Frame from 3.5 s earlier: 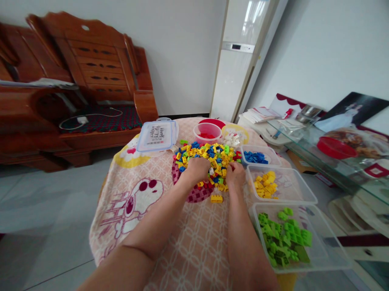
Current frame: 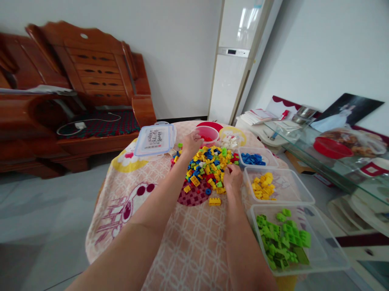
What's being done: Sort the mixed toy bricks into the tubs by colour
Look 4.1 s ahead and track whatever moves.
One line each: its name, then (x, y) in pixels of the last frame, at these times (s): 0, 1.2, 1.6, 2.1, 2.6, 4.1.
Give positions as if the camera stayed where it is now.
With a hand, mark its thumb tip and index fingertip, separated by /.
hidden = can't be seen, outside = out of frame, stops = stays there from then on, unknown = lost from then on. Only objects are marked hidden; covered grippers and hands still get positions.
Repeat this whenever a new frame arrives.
small red brick: (207, 177) (206, 170) (199, 138) hidden hidden hidden
left hand: (203, 141)/(202, 134) (204, 171)/(205, 170) (200, 139)/(199, 136) (206, 181)/(209, 184) (209, 192)/(208, 185) (177, 154)/(179, 157)

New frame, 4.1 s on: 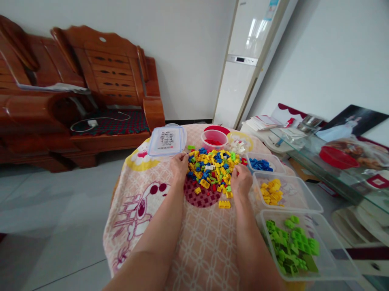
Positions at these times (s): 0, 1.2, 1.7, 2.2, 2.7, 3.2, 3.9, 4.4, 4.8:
small blue brick: hidden hidden hidden hidden (202, 182) (202, 182) (201, 182) (237, 159) (255, 161)
right hand: (235, 170)/(230, 167) (243, 154)/(246, 152) (200, 163)/(196, 162) (191, 174)/(188, 178) (222, 159)/(220, 155) (241, 157)/(242, 153) (197, 178)/(202, 183) (237, 157)/(238, 155) (251, 161)/(258, 155)

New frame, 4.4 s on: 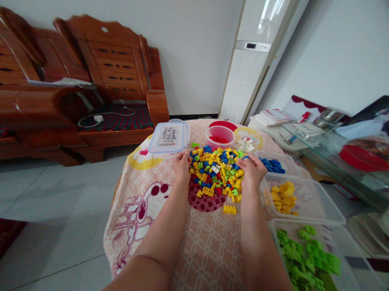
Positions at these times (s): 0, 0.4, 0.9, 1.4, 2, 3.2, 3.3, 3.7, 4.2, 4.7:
small blue brick: (246, 158) (265, 161) hidden hidden hidden hidden hidden hidden hidden hidden
right hand: (245, 157)/(246, 154) (261, 162)/(269, 154) (241, 170)/(241, 169) (247, 165)/(243, 162) (256, 161)/(254, 155) (254, 160)/(254, 157) (261, 161)/(264, 158) (249, 159)/(246, 157) (241, 177)/(238, 178) (235, 177)/(234, 179)

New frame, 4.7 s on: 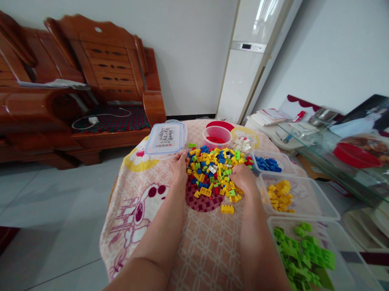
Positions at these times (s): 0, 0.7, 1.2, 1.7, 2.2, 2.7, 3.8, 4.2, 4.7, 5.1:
small blue brick: hidden hidden hidden hidden hidden hidden (223, 167) (233, 158) hidden hidden
right hand: (232, 177)/(232, 179) (254, 158)/(257, 160) (235, 161)/(232, 161) (236, 177)/(230, 175) (230, 169)/(229, 171) (255, 161)/(262, 155) (222, 170)/(218, 165) (231, 162)/(231, 156) (251, 159)/(258, 152) (220, 165)/(216, 153)

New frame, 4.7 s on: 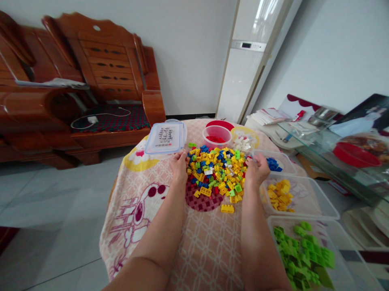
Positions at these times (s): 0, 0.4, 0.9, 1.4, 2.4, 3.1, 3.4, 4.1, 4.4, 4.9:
small blue brick: hidden hidden hidden hidden hidden (221, 163) (220, 163) (239, 156) (260, 159) hidden
right hand: (251, 159)/(258, 152) (220, 165)/(216, 153) (219, 166)/(215, 161) (226, 161)/(224, 159) (223, 163)/(222, 157) (221, 164)/(221, 165) (221, 166)/(221, 167) (239, 158)/(239, 155) (259, 162)/(261, 155) (215, 166)/(217, 166)

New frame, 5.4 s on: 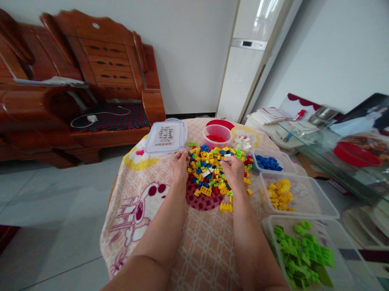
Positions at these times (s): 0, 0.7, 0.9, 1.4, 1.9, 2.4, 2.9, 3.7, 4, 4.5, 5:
small white brick: hidden (211, 169) (211, 169) (211, 169) (211, 169) (211, 169) (211, 169) (216, 162) (228, 163) hidden hidden
small blue brick: hidden hidden hidden (212, 166) (223, 163) hidden hidden hidden hidden hidden hidden
right hand: (221, 161)/(222, 162) (245, 156)/(244, 152) (218, 160)/(214, 158) (211, 168)/(207, 165) (219, 160)/(217, 161) (262, 159)/(270, 157) (215, 169)/(213, 165) (217, 162)/(215, 164) (232, 157)/(230, 156) (233, 157)/(231, 155) (205, 174)/(205, 172)

